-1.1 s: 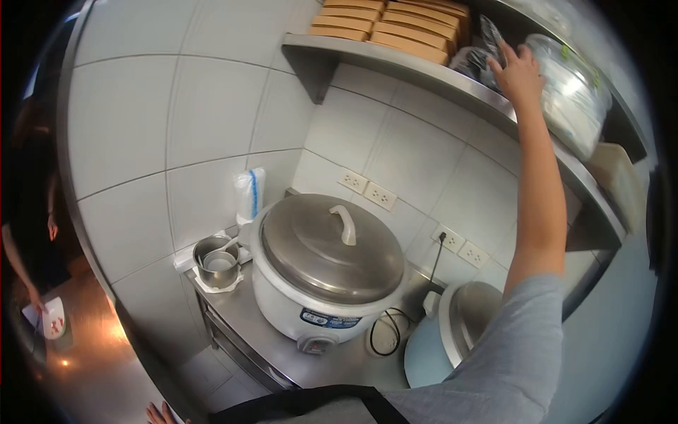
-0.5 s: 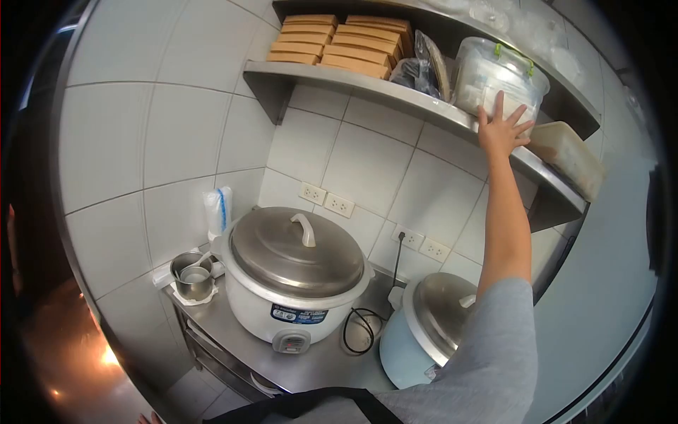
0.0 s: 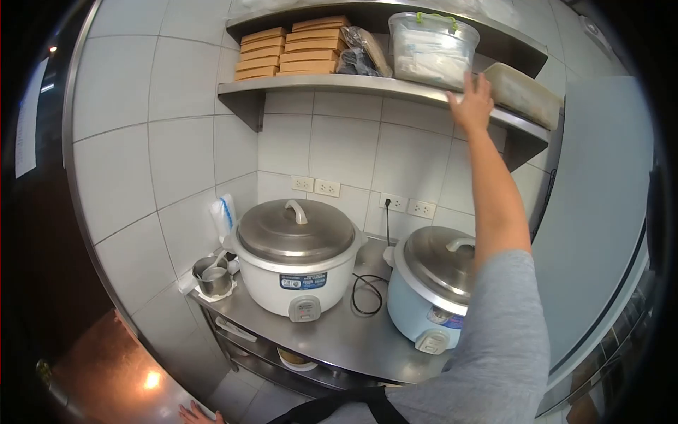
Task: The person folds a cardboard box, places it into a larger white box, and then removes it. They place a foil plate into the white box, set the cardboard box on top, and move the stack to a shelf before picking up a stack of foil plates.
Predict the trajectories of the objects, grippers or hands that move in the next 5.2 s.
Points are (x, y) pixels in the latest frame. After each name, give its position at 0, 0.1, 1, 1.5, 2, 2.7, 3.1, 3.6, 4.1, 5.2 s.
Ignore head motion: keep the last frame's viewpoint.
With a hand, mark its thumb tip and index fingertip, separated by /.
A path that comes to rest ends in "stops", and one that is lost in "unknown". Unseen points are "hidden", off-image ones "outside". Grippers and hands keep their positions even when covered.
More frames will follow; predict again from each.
left hand: (219, 411)/(190, 402) (220, 413)/(191, 405) outside outside outside outside unknown
right hand: (453, 92)/(471, 73) (484, 98)/(505, 88) (518, 94)/(537, 81) (520, 114)/(522, 72) (498, 106)/(509, 77) unknown

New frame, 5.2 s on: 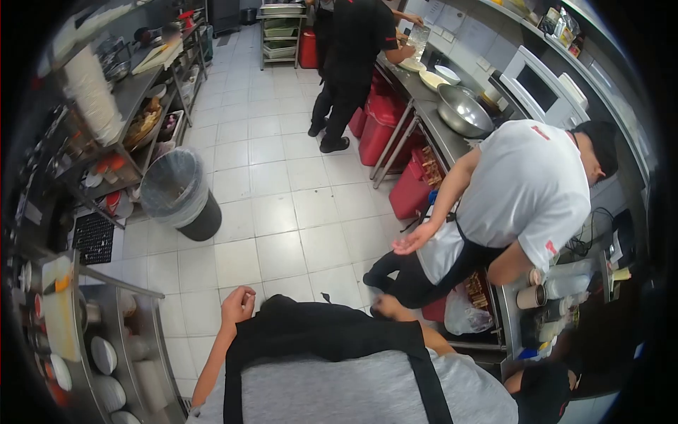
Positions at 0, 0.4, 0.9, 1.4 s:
left hand: (250, 295)/(249, 292) (244, 166)/(241, 165) (313, 110)/(309, 108) (356, 95)/(354, 91)
right hand: (371, 307)/(373, 300) (340, 242)/(342, 234) (363, 199)/(365, 198) (456, 128)/(461, 127)

